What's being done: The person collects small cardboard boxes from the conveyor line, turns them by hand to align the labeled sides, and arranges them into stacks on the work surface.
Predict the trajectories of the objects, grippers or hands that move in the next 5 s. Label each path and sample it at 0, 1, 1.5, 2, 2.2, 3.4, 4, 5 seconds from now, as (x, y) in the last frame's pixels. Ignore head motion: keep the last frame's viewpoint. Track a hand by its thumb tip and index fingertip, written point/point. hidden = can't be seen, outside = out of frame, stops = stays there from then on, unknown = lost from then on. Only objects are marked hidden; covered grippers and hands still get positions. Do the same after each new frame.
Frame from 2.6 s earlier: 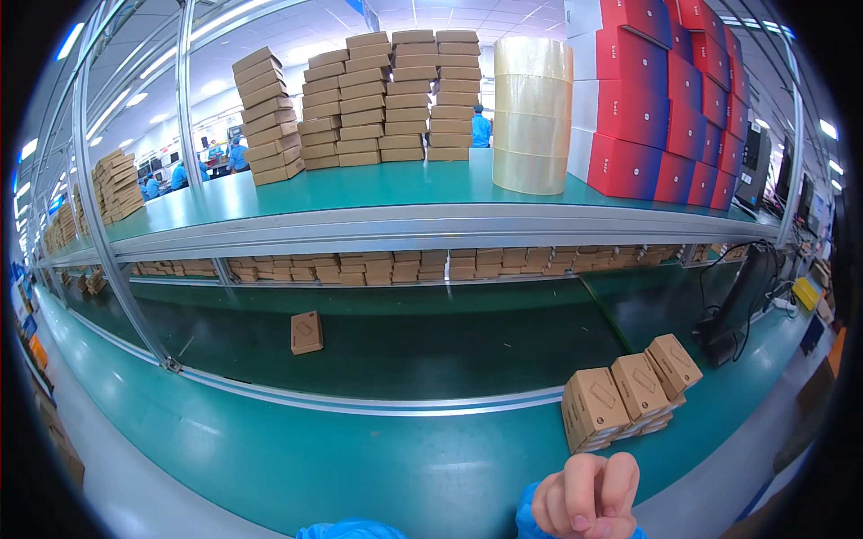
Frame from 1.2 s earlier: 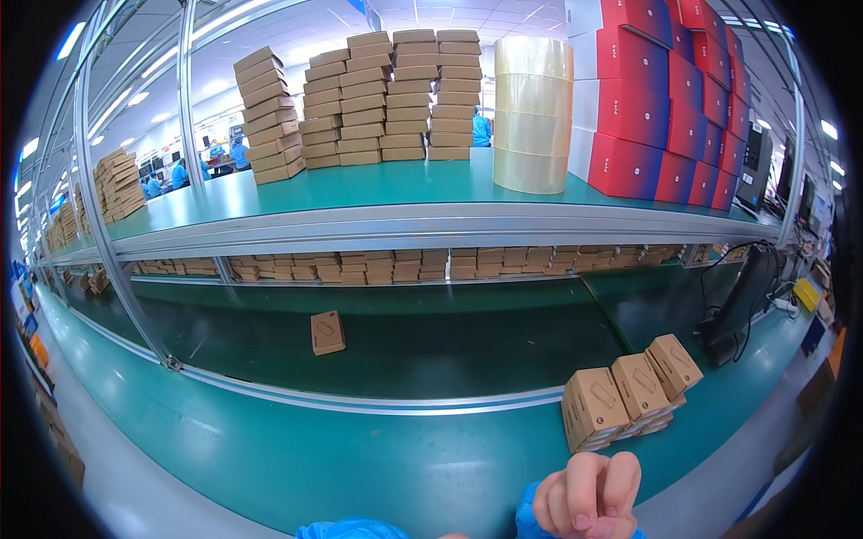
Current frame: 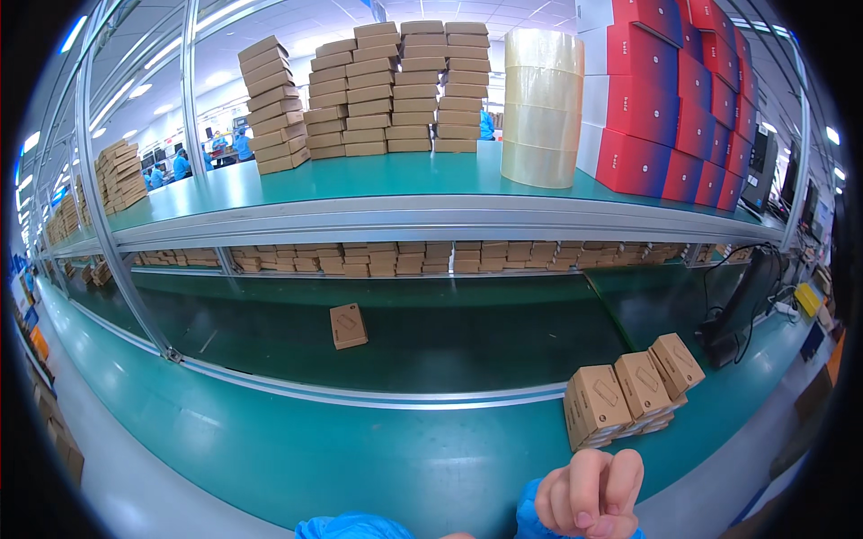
small brown cardboard box: (348, 326) (348, 326) (348, 326) (348, 326) (348, 326) (405, 319) (399, 320) (444, 302)
left hand: outside outside outside outside outside (474, 522)/(526, 510) (476, 533)/(518, 526) (439, 510)/(439, 483)
right hand: (590, 537)/(618, 507) outside/(625, 511) outside/(620, 511) (504, 412)/(533, 413) (449, 355)/(462, 357) (400, 351)/(416, 317) (418, 334)/(419, 334) (567, 325)/(492, 304)

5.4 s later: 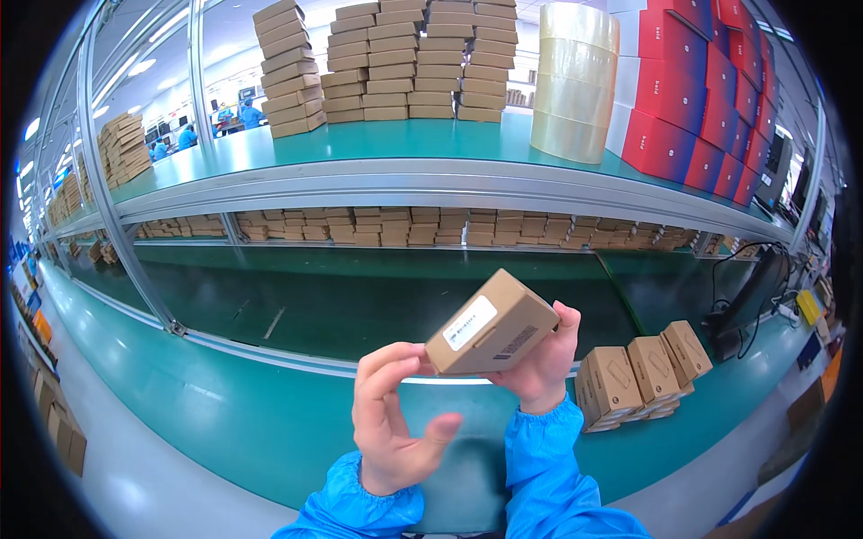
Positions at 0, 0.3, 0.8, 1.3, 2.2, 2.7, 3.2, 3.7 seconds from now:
small brown cardboard box: (492, 325) (411, 356) (388, 339) (393, 337) (397, 334) (397, 334) (388, 334) (408, 335)
left hand: (471, 414)/(421, 359) (476, 389)/(458, 348) (467, 388)/(474, 347) (474, 387)/(480, 347) stops
right hand: (560, 300)/(502, 290) (517, 302)/(459, 323) (498, 298)/(437, 314) stops

